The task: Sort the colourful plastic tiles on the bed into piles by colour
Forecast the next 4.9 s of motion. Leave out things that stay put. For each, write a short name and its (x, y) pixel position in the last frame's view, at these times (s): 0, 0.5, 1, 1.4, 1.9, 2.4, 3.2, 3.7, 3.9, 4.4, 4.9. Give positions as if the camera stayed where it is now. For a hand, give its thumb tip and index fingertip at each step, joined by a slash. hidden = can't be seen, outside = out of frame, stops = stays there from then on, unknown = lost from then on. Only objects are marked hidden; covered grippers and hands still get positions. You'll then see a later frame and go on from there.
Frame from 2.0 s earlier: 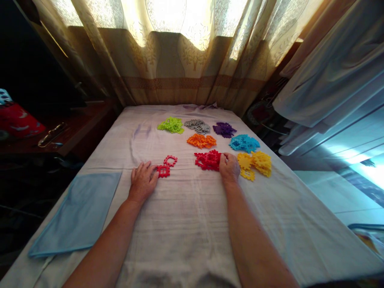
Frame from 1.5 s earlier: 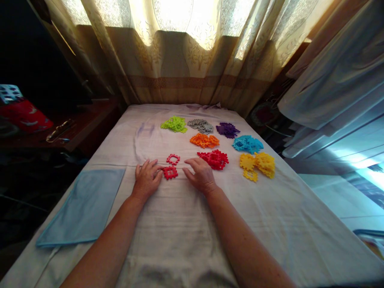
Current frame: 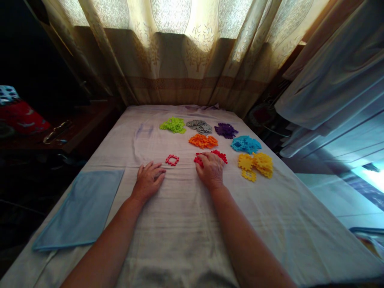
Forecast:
red frame tile: (172, 160) (171, 160) (201, 152) hidden hidden hidden hidden hidden hidden hidden hidden
pile of red tiles: (216, 157) (216, 157) (216, 157) (216, 157) (216, 157) (216, 157) (206, 159) (161, 151) (161, 151) (161, 151) (157, 149)
pile of yellow tiles: (256, 165) (256, 165) (256, 165) (256, 165) (256, 165) (251, 164) (217, 153) (180, 157) (180, 157) (180, 157) (169, 165)
pile of blue tiles: (246, 145) (246, 145) (246, 145) (246, 145) (246, 145) (246, 145) (246, 145) (246, 145) (239, 143) (219, 145) (189, 147)
pile of orange tiles: (203, 141) (203, 141) (203, 141) (203, 141) (203, 141) (203, 141) (203, 141) (203, 141) (203, 141) (201, 139) (151, 136)
pile of purple tiles: (226, 130) (226, 130) (226, 130) (226, 130) (226, 130) (226, 130) (226, 130) (226, 130) (226, 130) (226, 130) (229, 123)
left hand: (162, 175)/(165, 172) (160, 172)/(162, 170) (158, 171)/(161, 170) (158, 171)/(160, 169) (157, 173)/(157, 167) (156, 173)/(155, 166) (160, 174)/(160, 168) (161, 175)/(155, 160) (161, 177)/(154, 160) (160, 177)/(154, 160) (154, 166)/(147, 153)
right hand: (198, 163)/(197, 157) (172, 167)/(172, 165) (200, 158)/(200, 157) (213, 160)/(211, 157) (233, 166)/(228, 162) (261, 158)/(260, 152) (224, 147)/(222, 145) (199, 138)/(196, 135) (247, 133)/(247, 132) (217, 137)/(216, 135) (212, 122)/(211, 120)

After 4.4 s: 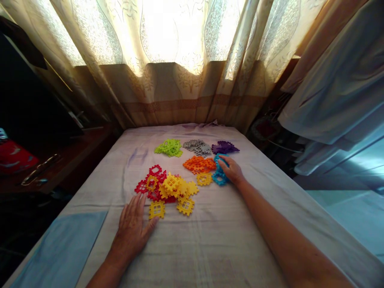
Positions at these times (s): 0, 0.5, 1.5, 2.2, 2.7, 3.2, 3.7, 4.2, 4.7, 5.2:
pile of red tiles: (152, 183) (148, 181) (149, 182) (152, 189) (154, 192) (155, 189) (155, 187) (145, 180) stops
pile of yellow tiles: (176, 190) (162, 200) (160, 204) (159, 213) (159, 214) (159, 217) (164, 212) (163, 198) (149, 161) (153, 158)
pile of blue tiles: (220, 170) (183, 180) (183, 180) (183, 180) (190, 192) (178, 192) (185, 188) (177, 179) (172, 167) (172, 172)
pile of orange tiles: (199, 165) (142, 166) (142, 166) (142, 166) (142, 166) (131, 165) (127, 169) (127, 169) hidden hidden
pile of purple tiles: (225, 147) (229, 145) (164, 156) (164, 156) (175, 163) (152, 164) stops
pile of grey tiles: (198, 147) (198, 147) (178, 146) (159, 165) (159, 165) (146, 166) (144, 163) (144, 163) hidden hidden
pile of lime green tiles: (169, 148) (169, 148) (163, 147) (141, 151) (141, 151) (135, 154) (137, 152) (137, 152) (137, 152) (141, 149)
left hand: (152, 216)/(145, 195) (145, 202)/(138, 186) (134, 180)/(135, 174) (138, 181)/(135, 173) (140, 180)/(137, 172) (140, 180)/(137, 171) (154, 207)/(142, 181) (160, 202)/(151, 183) (147, 159)/(143, 150) unknown
right hand: (218, 160)/(217, 156) (210, 143)/(209, 141) (179, 139)/(180, 138) (168, 155)/(166, 151) (185, 161)/(188, 157) (146, 155)/(147, 148) (191, 211)/(192, 181) (173, 198)/(175, 179) (163, 151)/(163, 152) (172, 157)/(174, 153)

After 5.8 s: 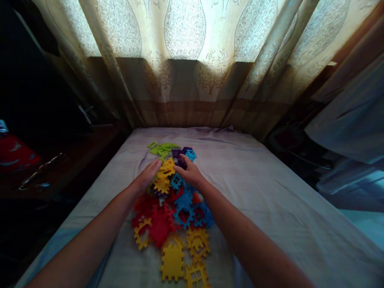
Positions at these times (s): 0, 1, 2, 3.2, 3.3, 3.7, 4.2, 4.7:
pile of red tiles: (156, 218) (158, 236) (162, 259) (174, 197) (171, 190) (174, 205) (162, 203) (154, 207)
pile of yellow tiles: (164, 175) (155, 192) (189, 277) (180, 220) (172, 223) (177, 223) (176, 218) (172, 221)
pile of blue tiles: (190, 205) (197, 215) (196, 237) (195, 189) (191, 191) (200, 191) stops
pile of purple tiles: (180, 156) (175, 171) (178, 166) stops
pile of lime green tiles: (162, 150) (154, 156) (155, 179) stops
left hand: (160, 162)/(162, 160) (172, 156)/(174, 155) (174, 181)/(165, 172) (177, 200)/(174, 186) (173, 192)/(169, 177) (173, 229)/(155, 200) (182, 233)/(170, 204) (183, 231)/(180, 207)
right hand: (172, 167)/(176, 154) (170, 157)/(170, 150) (185, 174)/(188, 169) (179, 198)/(184, 173) (180, 190)/(188, 166) (222, 224)/(224, 208) (217, 197)/(212, 191) (213, 203)/(217, 194)

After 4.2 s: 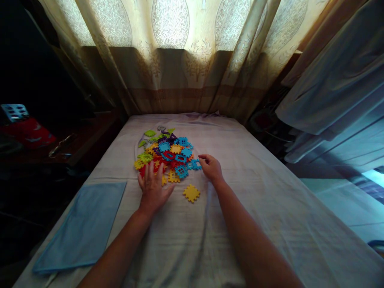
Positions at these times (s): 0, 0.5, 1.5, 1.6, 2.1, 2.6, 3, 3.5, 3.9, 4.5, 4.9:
blue frame tile: (195, 165) (199, 164) (224, 159) (224, 160) (224, 159) (224, 159) (224, 159) hidden hidden hidden hidden
blue window tile: (181, 171) (181, 171) (181, 171) (181, 171) (180, 168) (194, 160) (223, 156) (221, 162) (225, 165) hidden hidden
blue frame tile: hidden hidden (191, 165) (191, 165) (191, 165) (191, 165) (191, 165) (191, 165) (191, 165) (201, 161) (218, 161)
left hand: (173, 184)/(163, 165) (173, 182)/(171, 168) (147, 171)/(145, 165) stops
right hand: (199, 161)/(196, 158) (197, 166)/(200, 161) (222, 162)/(225, 157) (222, 163)/(224, 157) (178, 175)/(182, 168) (190, 165)/(193, 160) (222, 160)/(225, 156) (222, 167)/(219, 161) (200, 167)/(198, 160) (203, 166)/(205, 161) (220, 164)/(222, 161)

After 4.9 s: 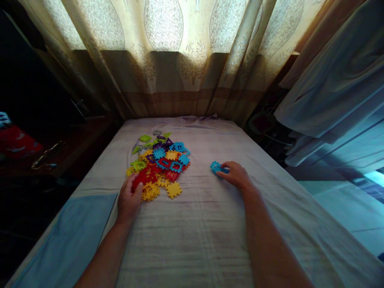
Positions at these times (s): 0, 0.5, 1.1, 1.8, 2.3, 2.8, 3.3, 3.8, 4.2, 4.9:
solid blue tile: (184, 160) (184, 160) (194, 153) (215, 163) (213, 160) (213, 160) hidden hidden hidden hidden
blue arch tile: (176, 167) (176, 167) (176, 167) (176, 167) (176, 167) (186, 162) (213, 161) stops
left hand: (140, 182)/(139, 174) (131, 171)/(129, 166) (132, 167)/(130, 163) stops
right hand: (218, 171)/(220, 168) (189, 165)/(189, 160) (194, 159)/(194, 152) (216, 172)/(216, 160) (192, 163)/(191, 161) (188, 165)/(186, 164) (217, 160)/(216, 160) (169, 172)/(167, 164) (170, 173)/(168, 172) (161, 180)/(161, 176)

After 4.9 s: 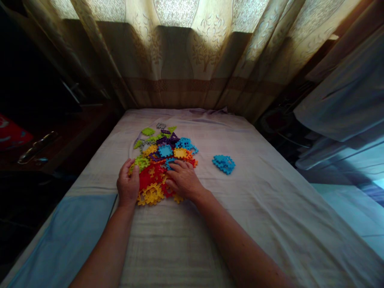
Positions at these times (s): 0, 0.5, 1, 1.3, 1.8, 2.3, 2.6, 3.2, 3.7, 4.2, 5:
blue frame tile: (170, 164) (209, 147) (221, 160) (224, 161) (224, 161) (224, 161) (224, 161) hidden hidden hidden hidden
blue cut-out tile: hidden hidden hidden hidden hidden (180, 161) (179, 161) (205, 152) (221, 159) (221, 159) hidden
blue window tile: hidden hidden hidden hidden hidden hidden hidden (179, 150) (179, 150) (179, 150) (223, 152)
right hand: (166, 181)/(165, 176) (202, 157)/(200, 156) (221, 157)/(220, 158) (193, 154)/(192, 147) (184, 151)/(182, 147) (183, 160)/(182, 155) (176, 167)/(178, 156) (205, 148)/(204, 143) (222, 147)/(221, 143) (179, 159)/(176, 154) (225, 151)/(221, 148)

